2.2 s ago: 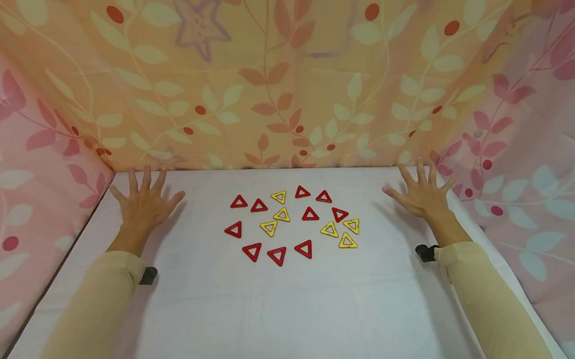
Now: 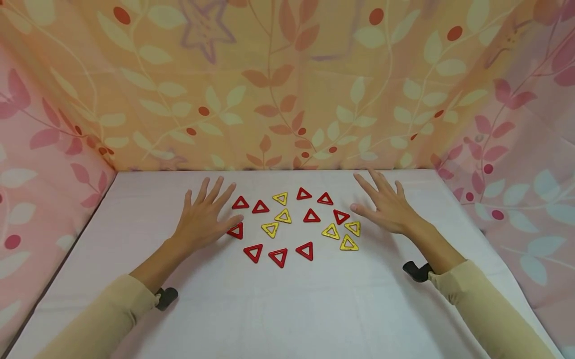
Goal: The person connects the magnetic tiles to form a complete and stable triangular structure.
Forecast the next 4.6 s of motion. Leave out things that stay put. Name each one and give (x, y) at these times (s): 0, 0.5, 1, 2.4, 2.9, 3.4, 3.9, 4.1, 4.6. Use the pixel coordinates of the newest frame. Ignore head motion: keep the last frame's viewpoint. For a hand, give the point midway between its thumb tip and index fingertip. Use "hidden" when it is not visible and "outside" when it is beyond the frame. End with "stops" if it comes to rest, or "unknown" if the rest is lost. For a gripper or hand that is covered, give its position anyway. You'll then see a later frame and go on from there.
right hand: (354, 191) (342, 202) (331, 222) (310, 248) (306, 249) (304, 251) (303, 254) stops

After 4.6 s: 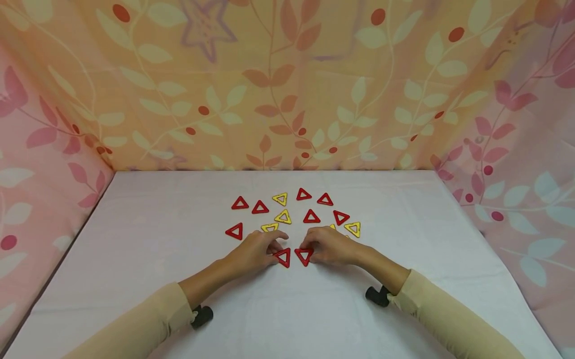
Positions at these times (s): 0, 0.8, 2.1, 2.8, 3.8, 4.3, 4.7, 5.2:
red triangular magnetic tile: (283, 257) (287, 258) (288, 257) (289, 256) (295, 255) stops
left hand: (284, 252) (287, 252) (289, 253) (291, 249) (298, 247) stops
right hand: (303, 257) (303, 257) (301, 258) (301, 258) (302, 259) (302, 259) (305, 253) (326, 226)

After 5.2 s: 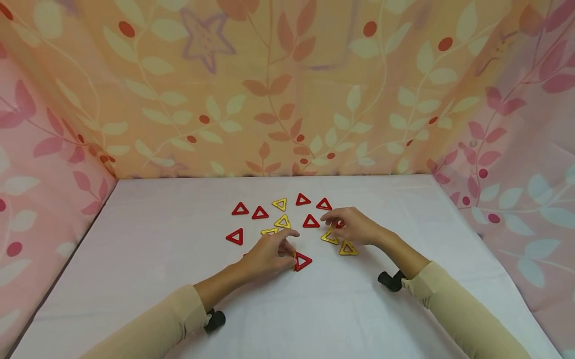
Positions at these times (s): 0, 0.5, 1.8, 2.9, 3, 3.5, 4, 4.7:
yellow triangular magnetic tile: (331, 236) (331, 236) (324, 236) (313, 243) (311, 244) stops
right hand: (324, 230) (329, 229) (324, 236) (313, 241) (312, 242) (309, 244) stops

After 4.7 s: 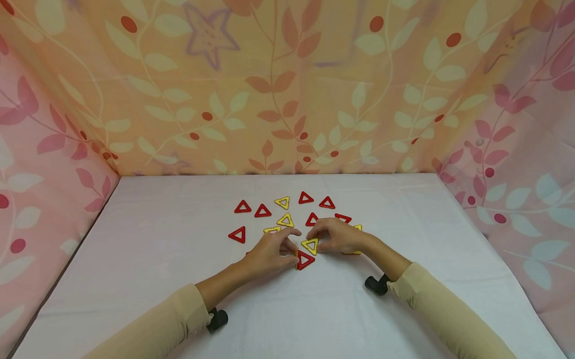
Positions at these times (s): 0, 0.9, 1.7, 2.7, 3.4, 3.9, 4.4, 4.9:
yellow triangular magnetic tile: (311, 245) (307, 248) (307, 249) (307, 247) (306, 251) (305, 253) stops
right hand: (310, 246) (307, 248) (306, 251) (305, 249) (306, 253) (305, 258) stops

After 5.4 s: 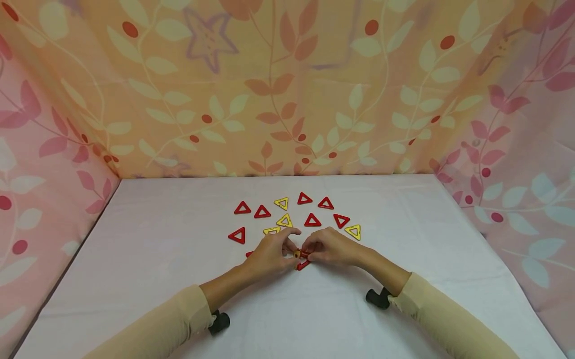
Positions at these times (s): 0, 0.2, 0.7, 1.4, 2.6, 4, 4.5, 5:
yellow triangular magnetic tile: hidden hidden hidden hidden (350, 248) (347, 249) (344, 249) (338, 249)
right hand: (303, 257) (303, 257) (302, 254) (302, 251) (350, 238) (349, 249) (345, 249) (339, 250)

